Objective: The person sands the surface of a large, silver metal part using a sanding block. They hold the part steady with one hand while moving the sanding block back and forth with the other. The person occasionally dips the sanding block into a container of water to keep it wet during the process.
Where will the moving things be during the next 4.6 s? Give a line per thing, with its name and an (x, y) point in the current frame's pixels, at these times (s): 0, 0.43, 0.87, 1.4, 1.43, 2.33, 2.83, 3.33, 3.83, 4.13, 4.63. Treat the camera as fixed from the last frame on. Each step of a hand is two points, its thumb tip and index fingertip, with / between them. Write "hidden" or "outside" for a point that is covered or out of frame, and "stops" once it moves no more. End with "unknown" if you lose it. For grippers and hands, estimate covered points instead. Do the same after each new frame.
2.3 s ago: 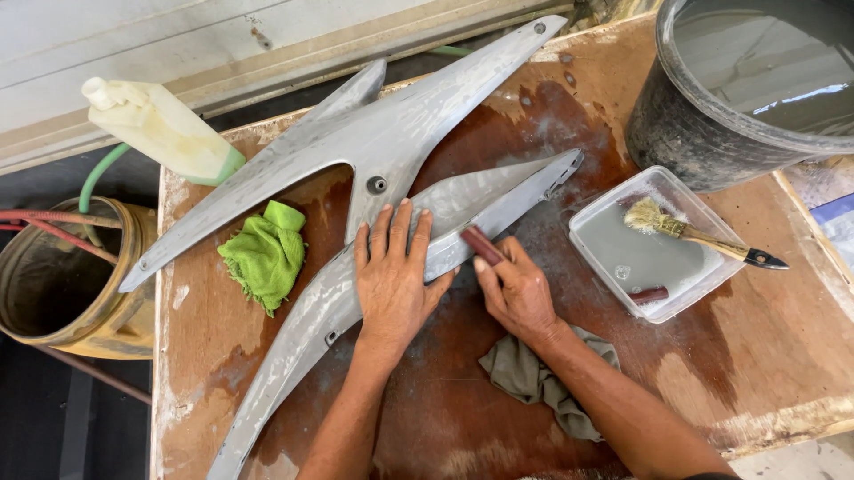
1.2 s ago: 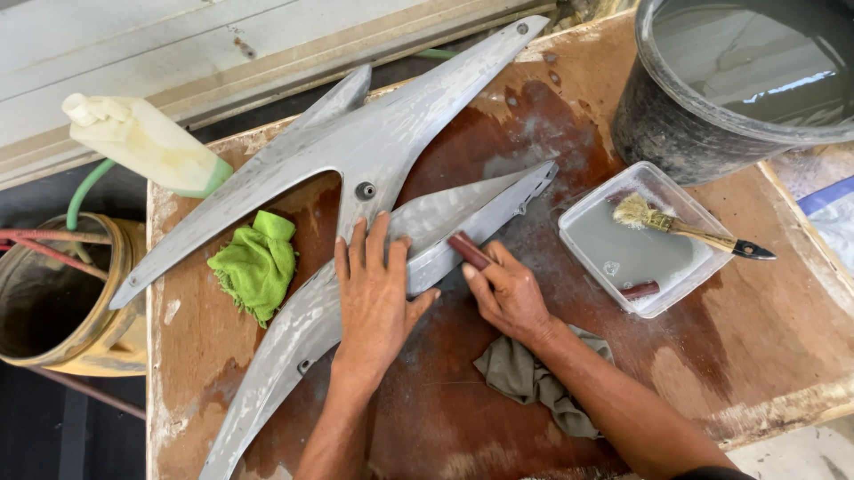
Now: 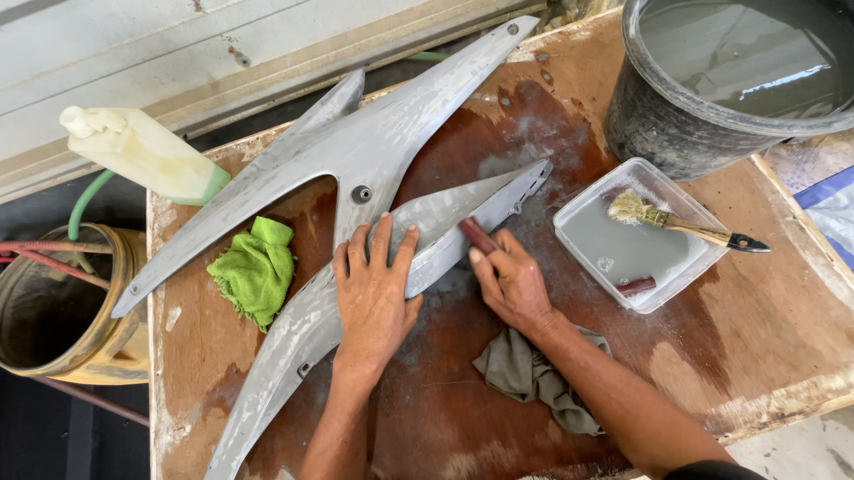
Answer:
long curved silver panel: (332, 300) (332, 301) (332, 301) (316, 304) stops
maroon sanding block: (479, 237) (483, 234) (495, 223) (496, 224) (496, 224) (476, 244) (498, 222) (502, 219) (485, 233) (488, 231) (476, 241)
left hand: (413, 294)/(413, 231) (413, 293)/(413, 231) (412, 295)/(414, 233) (392, 312)/(397, 242) stops
right hand: (473, 255)/(480, 271) (477, 250)/(484, 268) (489, 236)/(498, 257) (489, 239)/(502, 260) (491, 237)/(503, 259) (474, 259)/(483, 273) (492, 235)/(504, 254) (498, 233)/(508, 251) (483, 248)/(489, 261) (484, 250)/(489, 259) (473, 254)/(483, 271)

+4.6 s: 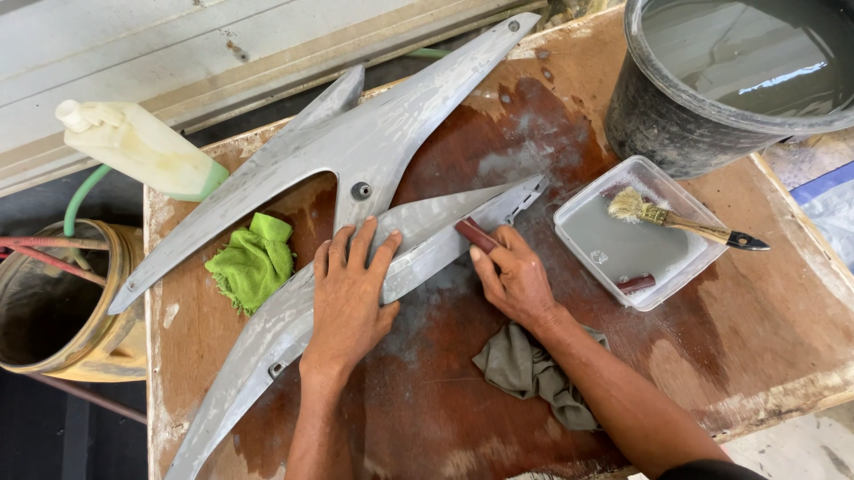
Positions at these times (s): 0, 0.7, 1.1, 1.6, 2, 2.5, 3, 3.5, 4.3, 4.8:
maroon sanding block: (476, 237) (484, 230) (473, 242) (466, 248) (489, 231) (468, 243) (458, 256) (472, 249) (496, 230) (499, 225)
right hand: (473, 251)/(483, 268) (480, 245)/(488, 260) (469, 258)/(481, 272) (463, 263)/(475, 277) (483, 242)/(490, 263) (465, 256)/(473, 267) (454, 270)/(460, 276) (469, 264)/(477, 270) (491, 241)/(500, 258) (494, 236)/(501, 259)

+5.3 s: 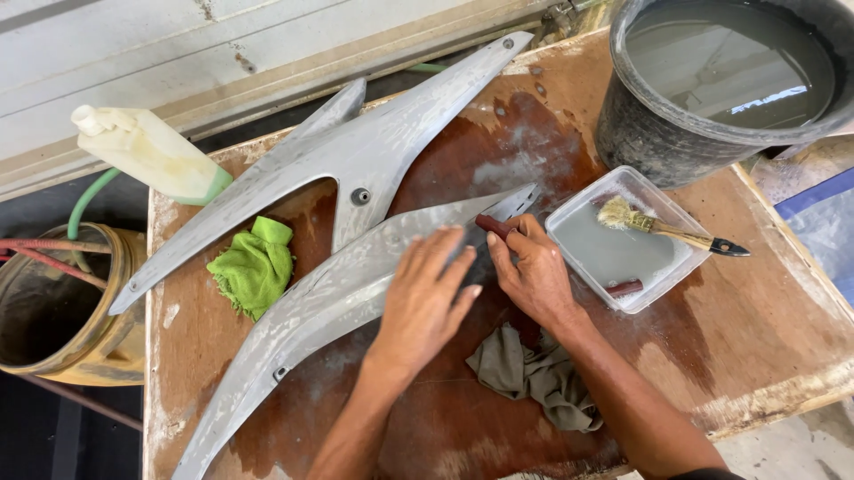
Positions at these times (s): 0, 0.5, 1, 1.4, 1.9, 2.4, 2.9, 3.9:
long curved silver panel: (323, 300) (327, 293) (327, 293) (327, 293) (325, 281) (326, 273) stops
maroon sanding block: (496, 227) (614, 223) (620, 237) (528, 241) (472, 243) (494, 219) (452, 240) (473, 223)
left hand: (477, 286)/(473, 250) (583, 251)/(583, 232) (608, 265)/(590, 257) (440, 304)/(424, 238) (393, 279)/(395, 216) (398, 265)/(403, 219) stops
right hand: (490, 237)/(501, 263) (613, 231)/(628, 248) (621, 246)/(631, 250) (523, 255)/(534, 270) (464, 264)/(461, 239) (481, 240)/(488, 216) (447, 262)/(442, 231) (466, 245)/(466, 213)

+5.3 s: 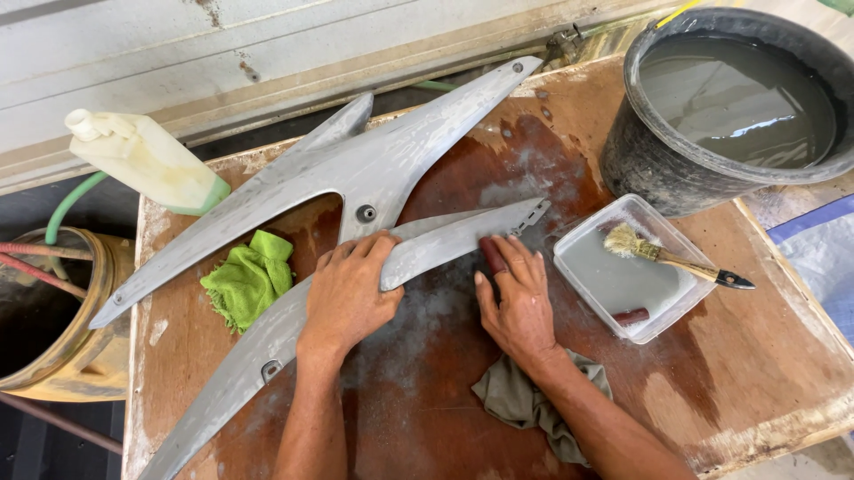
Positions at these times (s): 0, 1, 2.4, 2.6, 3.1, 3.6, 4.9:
maroon sanding block: (492, 256) (499, 255) (475, 268) (482, 263) (471, 270) (509, 248) (454, 276)
right hand: (479, 277)/(482, 260) (490, 266)/(496, 281) (470, 280)/(471, 287) (475, 276)/(478, 281) (467, 284)/(467, 288) (502, 258)/(508, 275) (452, 293)/(449, 279)

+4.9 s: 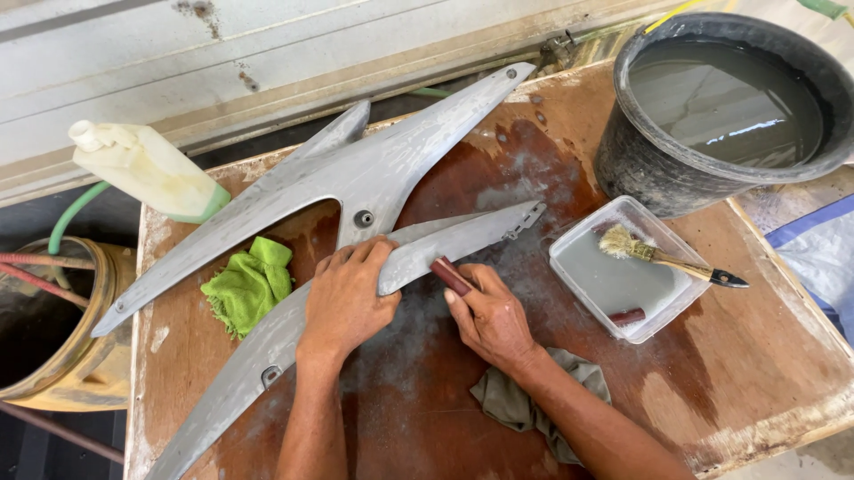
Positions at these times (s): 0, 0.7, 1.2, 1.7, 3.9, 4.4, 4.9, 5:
long curved silver panel: (316, 301) (295, 311) (291, 313) (287, 309) (284, 314) stops
maroon sanding block: (451, 277) (487, 256) (469, 268) (504, 254) (463, 258) (470, 257) (511, 244) (512, 242)
left hand: (388, 289)/(396, 246) (368, 302)/(377, 258) (404, 293)/(396, 250) (406, 294)/(399, 252) stops
right hand: (449, 294)/(446, 280) (482, 271)/(494, 293) (466, 282)/(482, 310) (500, 264)/(511, 286) (469, 266)/(473, 278) (473, 267)/(477, 277) (504, 258)/(506, 264) (504, 254)/(507, 260)

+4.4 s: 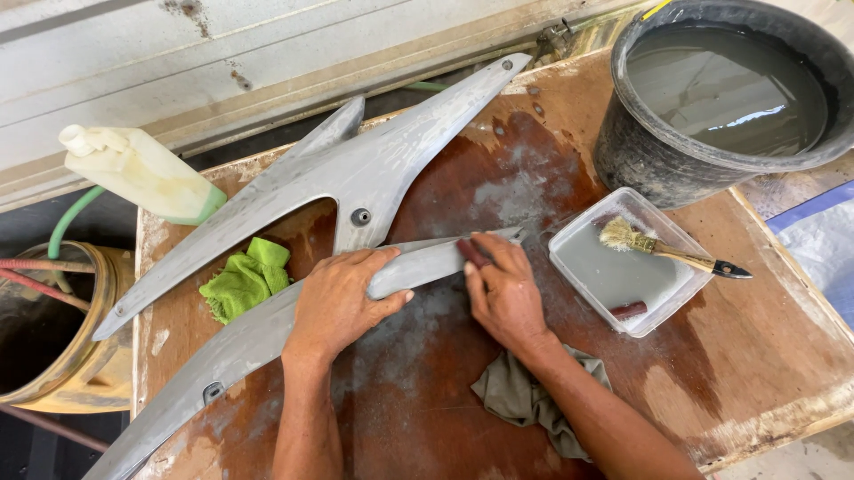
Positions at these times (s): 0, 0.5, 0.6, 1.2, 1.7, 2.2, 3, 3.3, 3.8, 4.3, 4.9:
long curved silver panel: (284, 316) (285, 316) (286, 316) (285, 318) (285, 315) (283, 320) (296, 344) (305, 342) (312, 340) stops
maroon sanding block: (472, 253) (514, 240) (515, 238) (518, 233) (491, 243) (473, 250) (502, 242) (478, 259) (446, 285) (451, 282) (459, 281)
left hand: (406, 297)/(397, 254) (407, 297)/(398, 254) (408, 298)/(398, 253) (408, 298)/(398, 255) (408, 299)/(397, 256) (408, 301)/(399, 257) (416, 320)/(408, 271) (424, 316)/(413, 271) (427, 316)/(416, 271) (426, 320)/(416, 274) (418, 330)/(415, 278)
right hand: (476, 263)/(480, 273) (507, 254)/(508, 260) (507, 250)/(509, 255) (512, 247)/(514, 249) (485, 258)/(487, 269) (469, 264)/(470, 272) (496, 255)/(497, 265) (473, 275)/(476, 280) (448, 298)/(442, 289) (450, 296)/(448, 292) (457, 299)/(454, 283)

